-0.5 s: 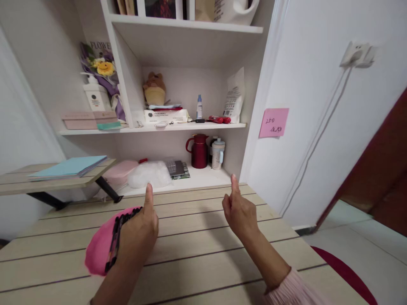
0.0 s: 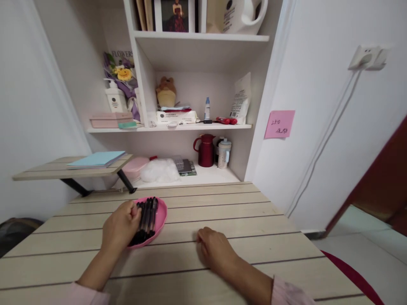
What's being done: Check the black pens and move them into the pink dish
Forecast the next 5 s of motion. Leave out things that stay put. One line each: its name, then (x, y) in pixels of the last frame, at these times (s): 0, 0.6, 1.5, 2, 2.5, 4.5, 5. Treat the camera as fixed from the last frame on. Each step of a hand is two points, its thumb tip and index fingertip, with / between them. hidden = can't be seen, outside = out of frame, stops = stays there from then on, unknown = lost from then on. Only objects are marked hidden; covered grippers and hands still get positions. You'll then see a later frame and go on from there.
pink dish of pens: (146, 223) (137, 226) (151, 223) (159, 225) stops
left hand: (138, 210)/(134, 218) (109, 235)/(116, 230) (134, 210)/(141, 204) (145, 207)/(152, 203) (160, 209)/(164, 207) unknown
right hand: (207, 245)/(199, 244) (168, 230)/(162, 230) (221, 268)/(223, 275) (220, 267)/(223, 273) (221, 258)/(233, 269) (240, 185)/(237, 203) (211, 212)/(215, 215)

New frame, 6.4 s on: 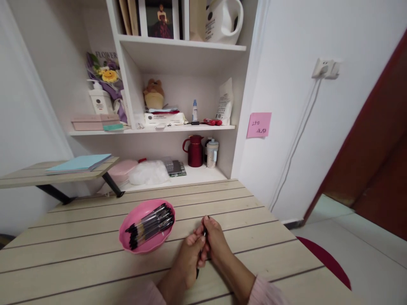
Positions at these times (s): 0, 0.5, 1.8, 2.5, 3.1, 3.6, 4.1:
black gel pen: (202, 249) (200, 248) (201, 252) (200, 252) (200, 251) (199, 250) (206, 231)
clear and black pen cap: (205, 225) (205, 225) (212, 220) (212, 221) (216, 218) (219, 216) (212, 228)
left hand: (211, 237)/(208, 240) (208, 236)/(207, 233) (206, 237)/(203, 242) (204, 236)/(205, 240) (205, 236)/(205, 241) (202, 236)/(204, 236) (194, 228)/(198, 224)
right hand: (205, 215)/(202, 226) (204, 214)/(202, 227) (202, 218)/(206, 226) (202, 218)/(204, 225) (202, 218)/(202, 222) (209, 213)/(209, 217) (210, 232)/(212, 232)

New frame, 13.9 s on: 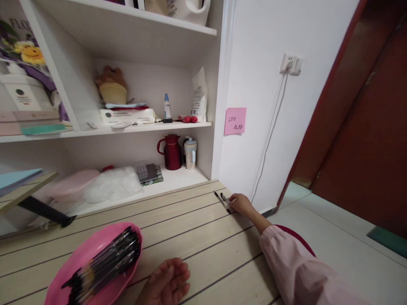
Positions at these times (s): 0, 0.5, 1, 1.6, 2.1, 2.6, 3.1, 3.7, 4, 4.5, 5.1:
black gel pen: hidden hidden hidden hidden hidden (122, 267) (185, 299) (194, 301) (184, 304) outside outside
clear and black pen cap: hidden hidden hidden hidden hidden (141, 242) (193, 250) (213, 239) (197, 252) (194, 254) (190, 263)
left hand: (175, 267)/(178, 263) (175, 267)/(177, 264) (176, 267)/(178, 263) (166, 277)/(165, 262) (94, 287)/(99, 293) (122, 286)/(123, 283) (194, 279)/(192, 285) (201, 303)/(200, 283) (188, 284)/(189, 278) (185, 280)/(185, 288) (183, 282)/(185, 286)
right hand: (233, 205)/(230, 204) (231, 205)/(230, 206) (232, 206)/(230, 205) (235, 235)/(232, 240) (197, 304)/outside (163, 275)/(166, 282) (189, 238)/(184, 256) (217, 224)/(211, 234) (191, 239)/(192, 249) (179, 253)/(188, 262) (183, 248)/(182, 258)

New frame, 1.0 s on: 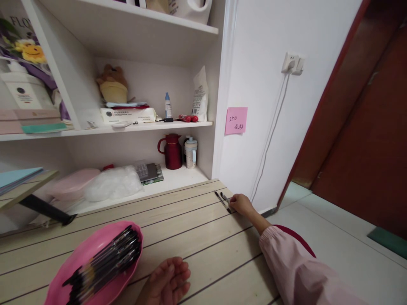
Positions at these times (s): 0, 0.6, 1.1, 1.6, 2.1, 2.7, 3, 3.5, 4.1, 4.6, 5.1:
black gel pen: hidden hidden hidden (123, 265) (186, 298) (194, 299) (184, 303) outside stops
clear and black pen cap: hidden hidden hidden (141, 242) (193, 250) (214, 239) (198, 253) (194, 254) (191, 263) (194, 255) (194, 254)
left hand: (176, 266)/(178, 262) (167, 275)/(166, 261) (95, 285)/(100, 291) (123, 284)/(123, 282) (195, 278)/(192, 284) (201, 302)/(201, 282) (189, 283)/(190, 276) (186, 279)/(185, 287) (184, 280)/(185, 285) (184, 280)/(185, 290) (184, 280)/(184, 294)
right hand: (232, 206)/(231, 205) (235, 234)/(233, 239) (197, 303)/outside (163, 274)/(167, 280) (189, 237)/(185, 255) (217, 223)/(212, 233) (192, 238)/(193, 248) (180, 252)/(189, 261) (184, 248)/(183, 257) (179, 257)/(183, 260) (182, 257)/(181, 258)

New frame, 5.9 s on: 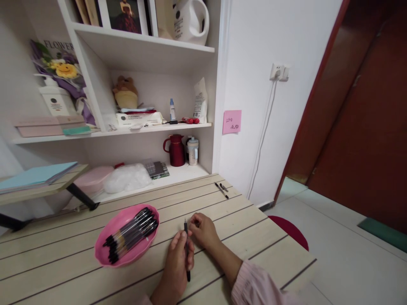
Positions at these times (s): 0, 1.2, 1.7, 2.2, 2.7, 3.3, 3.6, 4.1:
right hand: (191, 224)/(191, 228) (219, 191)/(217, 190) (218, 190)/(215, 189) (219, 191)/(216, 189) (222, 189)/(221, 191) (222, 196)/(221, 197) (221, 195)/(220, 196) (216, 204)/(217, 208)

